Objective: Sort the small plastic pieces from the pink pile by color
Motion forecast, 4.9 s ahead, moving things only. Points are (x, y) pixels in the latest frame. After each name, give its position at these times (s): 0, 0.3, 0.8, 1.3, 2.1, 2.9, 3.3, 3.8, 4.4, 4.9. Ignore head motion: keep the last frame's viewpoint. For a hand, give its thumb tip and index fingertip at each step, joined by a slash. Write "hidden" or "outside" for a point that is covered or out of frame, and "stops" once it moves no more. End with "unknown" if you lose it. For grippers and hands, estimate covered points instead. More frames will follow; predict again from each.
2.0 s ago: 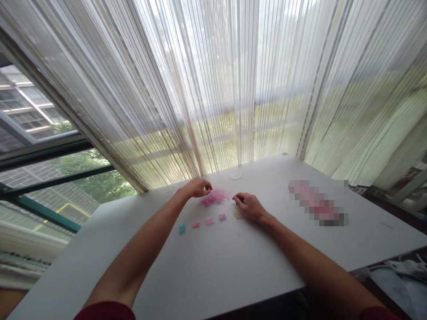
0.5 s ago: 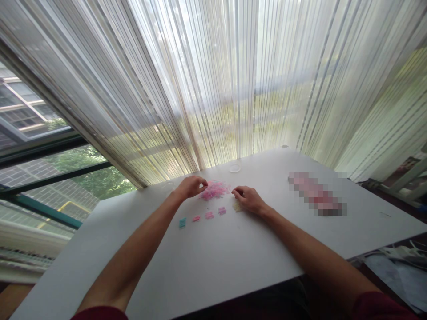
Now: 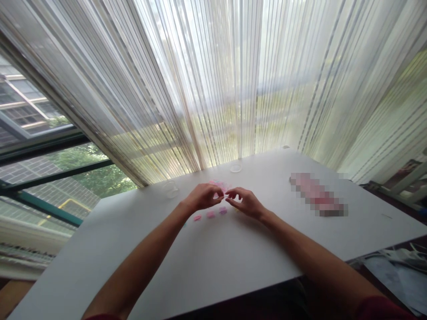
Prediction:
tiny translucent pink plastic piece: (223, 196) (222, 199) (217, 211) stops
left hand: (221, 198)/(222, 198) (219, 202)/(219, 202) (213, 214)/(214, 214) stops
right hand: (227, 199)/(225, 195) (227, 202)/(225, 203) (222, 212)/(221, 213) stops

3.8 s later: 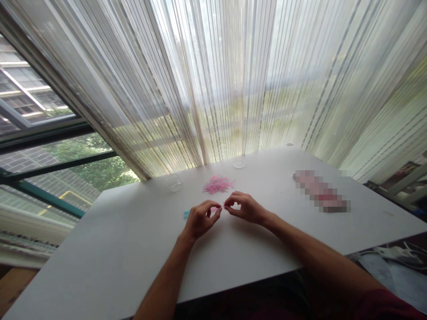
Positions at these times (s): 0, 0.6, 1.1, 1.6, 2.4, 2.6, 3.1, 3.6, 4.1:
tiny translucent pink plastic piece: (223, 207) (223, 207) (223, 207) (223, 207) (224, 206) (223, 206) (229, 196) (238, 186) hidden
left hand: (220, 210)/(221, 209) (220, 210)/(221, 207) (220, 210)/(221, 209) (220, 210)/(221, 209) (221, 210)/(222, 208) (220, 210)/(222, 208) (216, 207)/(217, 207) (208, 194)/(210, 190) (205, 189)/(206, 189)
right hand: (227, 208)/(226, 209) (227, 208)/(226, 209) (227, 208)/(225, 208) (227, 209)/(226, 209) (227, 208)/(225, 209) (228, 207)/(226, 208) (232, 199)/(230, 200) (240, 187)/(238, 188) (240, 188)/(238, 189)

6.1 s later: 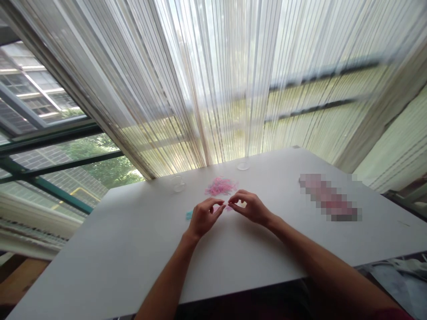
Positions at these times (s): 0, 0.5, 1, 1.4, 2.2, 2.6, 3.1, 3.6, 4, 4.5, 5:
tiny purple plastic piece: (225, 204) (225, 205) (225, 206) (222, 205) (221, 204) (201, 206) (214, 213) (214, 209) (203, 209) (225, 208) (229, 210)
left hand: (224, 207)/(224, 204) (222, 209)/(223, 207) (222, 208)/(223, 207) (220, 207)/(221, 207) (220, 207)/(221, 207) (201, 207)/(201, 205) (211, 214)/(212, 213) (211, 211)/(213, 209) (201, 212)/(203, 211) (222, 209)/(223, 210) (227, 212)/(227, 211)
right hand: (230, 205)/(229, 205) (231, 206)/(229, 207) (231, 206)/(230, 207) (232, 203)/(231, 205) (243, 185)/(240, 195) stops

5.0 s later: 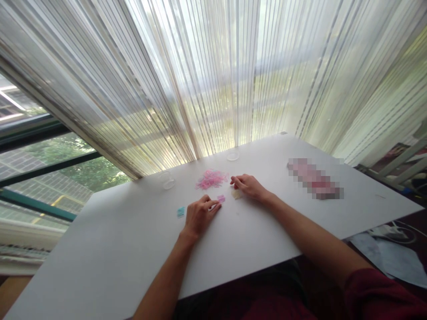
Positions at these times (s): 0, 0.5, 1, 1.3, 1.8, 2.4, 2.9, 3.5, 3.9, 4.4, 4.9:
left hand: (219, 205)/(219, 204) (218, 206)/(218, 204) (213, 194)/(213, 193) (204, 176)/(208, 173) (226, 179)/(228, 176) (217, 175)/(222, 174) (217, 175)/(218, 175) stops
right hand: (232, 178)/(230, 186) (231, 178)/(230, 186) (232, 178)/(230, 186) (233, 178)/(231, 183) (236, 176)/(233, 178) stops

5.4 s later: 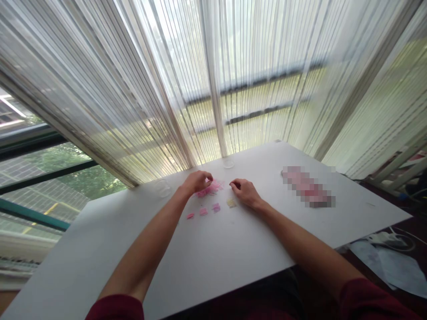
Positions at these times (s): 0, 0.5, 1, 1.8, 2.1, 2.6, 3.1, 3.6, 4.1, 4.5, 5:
tiny teal plastic piece: hidden (212, 181) (212, 180) (215, 179) (208, 178) (209, 205) (211, 210) (204, 210) (173, 215) (175, 216) (173, 226)
left hand: (210, 183)/(212, 182) (210, 183)/(211, 182) (209, 184)/(212, 182) (213, 183)/(215, 182) (206, 180)/(207, 180) (208, 209)/(208, 200) (208, 212)/(211, 210) (201, 212)/(203, 213) (173, 216)/(174, 216) (174, 217)/(176, 215) (172, 228)/(173, 227)
right hand: (232, 185)/(229, 187) (231, 185)/(229, 187) (231, 185)/(228, 186) (227, 185)/(226, 187) (227, 186)/(227, 187) (216, 202)/(217, 204) (212, 209)/(214, 211) (212, 209)/(213, 212) (224, 190)/(224, 193) (229, 184)/(229, 187) (229, 184)/(229, 188)

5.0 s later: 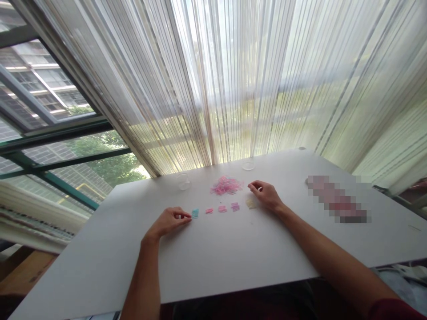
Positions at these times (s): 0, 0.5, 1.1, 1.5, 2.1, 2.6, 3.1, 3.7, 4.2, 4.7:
tiny pale plastic piece: hidden hidden hidden hidden hidden hidden hidden (214, 185) (226, 206) (228, 210)
left hand: (191, 219)/(192, 219) (192, 219)/(191, 218) (195, 220)/(194, 217) (196, 217)/(195, 215) (197, 218)/(195, 214) (208, 192)/(209, 187) (212, 189)/(212, 190) (214, 185)/(212, 187) (226, 208)/(225, 208) (225, 212)/(226, 211)
right hand: (249, 186)/(248, 189) (249, 185)/(248, 189) (249, 185)/(249, 190) (249, 186)/(248, 190) (249, 186)/(248, 190) (249, 186)/(247, 188) (248, 186)/(245, 188) (248, 186)/(246, 188) (233, 208)/(231, 203) (233, 211)/(231, 212)

